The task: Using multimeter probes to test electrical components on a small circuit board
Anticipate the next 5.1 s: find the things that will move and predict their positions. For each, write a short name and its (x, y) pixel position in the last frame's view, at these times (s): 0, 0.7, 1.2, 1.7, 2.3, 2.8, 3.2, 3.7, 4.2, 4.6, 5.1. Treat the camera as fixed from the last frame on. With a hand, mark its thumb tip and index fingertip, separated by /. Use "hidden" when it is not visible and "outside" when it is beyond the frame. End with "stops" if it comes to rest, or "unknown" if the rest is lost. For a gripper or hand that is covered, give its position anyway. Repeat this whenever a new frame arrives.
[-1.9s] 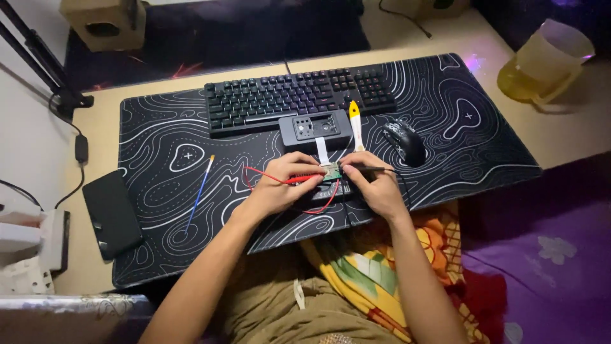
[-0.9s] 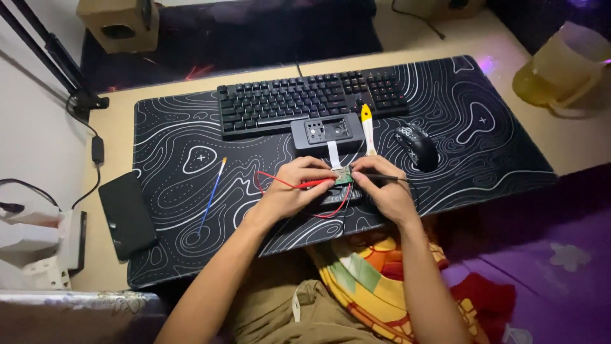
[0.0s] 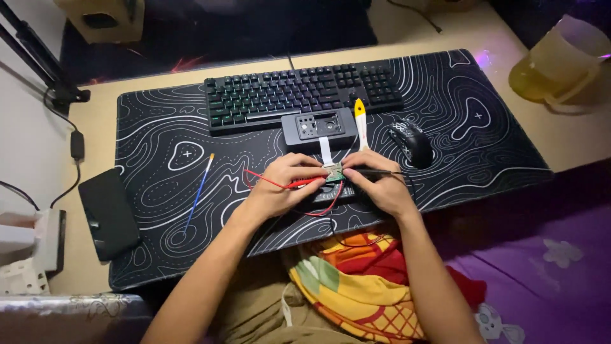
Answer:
black multimeter probe: (372, 171) (377, 172) (372, 167) (372, 168) (372, 169) (372, 171) (374, 170) (372, 170) (372, 172) (365, 166) (363, 162)
left hand: (322, 181)/(329, 175) (321, 180)/(326, 172) (319, 180)/(326, 173) (320, 180)/(326, 173) (321, 179)/(326, 172) (319, 179)/(324, 173) (318, 179)/(323, 173) (318, 179)/(324, 173) (317, 180)/(323, 174) (324, 183)/(317, 178) (326, 177)/(319, 171)

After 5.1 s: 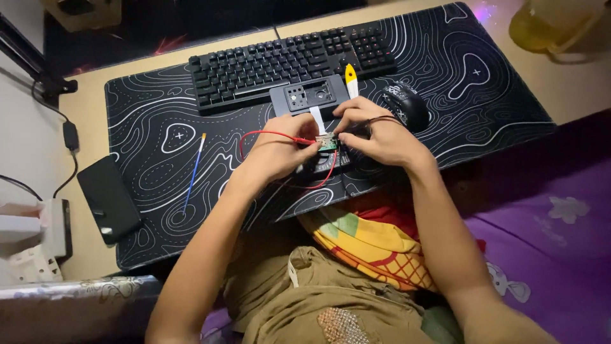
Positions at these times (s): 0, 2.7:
red multimeter probe: (305, 141) (332, 129)
right hand: (341, 137)/(340, 132) (325, 136)/(322, 129)

